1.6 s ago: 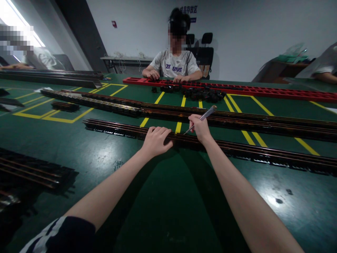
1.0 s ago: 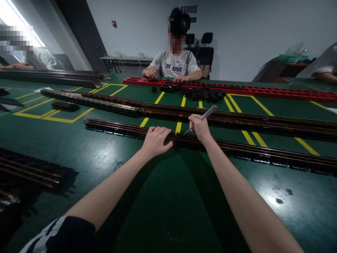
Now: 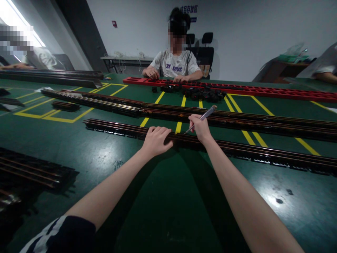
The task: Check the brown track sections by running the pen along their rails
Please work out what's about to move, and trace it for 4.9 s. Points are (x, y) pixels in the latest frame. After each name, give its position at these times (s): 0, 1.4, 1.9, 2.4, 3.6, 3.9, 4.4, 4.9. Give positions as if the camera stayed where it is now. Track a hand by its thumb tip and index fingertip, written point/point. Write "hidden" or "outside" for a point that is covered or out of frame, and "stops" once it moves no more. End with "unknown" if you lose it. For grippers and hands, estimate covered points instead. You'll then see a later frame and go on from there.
long brown track section: (224, 148) (224, 148) (224, 148) (224, 148) (224, 147) (224, 148) (221, 147) (216, 145)
left hand: (171, 140)/(172, 132) (172, 140)/(172, 132) (172, 140)/(172, 132) (172, 140)/(171, 132) (172, 140)/(171, 132) (172, 139)/(171, 132) (168, 137)/(171, 132) (162, 136)/(170, 131)

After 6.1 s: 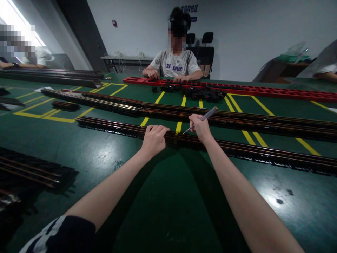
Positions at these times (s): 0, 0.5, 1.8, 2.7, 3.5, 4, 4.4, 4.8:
long brown track section: (216, 145) (216, 146) (216, 146) (210, 144) (206, 143) stops
left hand: (162, 136)/(170, 131) (163, 136)/(170, 131) (173, 139)/(171, 131) (165, 136)/(171, 130) (162, 135)/(172, 131) (169, 138)/(171, 131) stops

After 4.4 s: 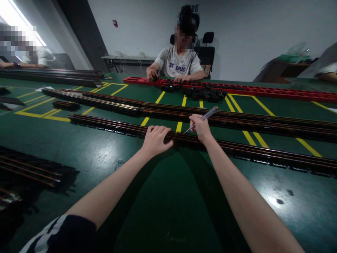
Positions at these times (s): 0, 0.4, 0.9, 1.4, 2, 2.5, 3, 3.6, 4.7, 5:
long brown track section: (207, 143) (207, 143) (207, 144) (206, 144) (201, 143) (198, 142) stops
left hand: (172, 139)/(171, 131) (171, 138)/(170, 130) (171, 137)/(171, 129) (171, 137)/(171, 130) (167, 136)/(171, 131) (162, 135)/(170, 130) (163, 135)/(172, 131) (169, 138)/(171, 130) (173, 139)/(170, 131) (172, 138)/(171, 130)

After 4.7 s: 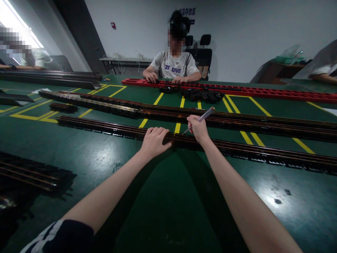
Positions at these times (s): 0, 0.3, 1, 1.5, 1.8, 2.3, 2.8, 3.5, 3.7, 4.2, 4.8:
long brown track section: (195, 143) (195, 143) (193, 142) (188, 141) stops
left hand: (171, 140)/(169, 132) (170, 139)/(170, 131) (166, 138)/(171, 133) (161, 136)/(170, 132) stops

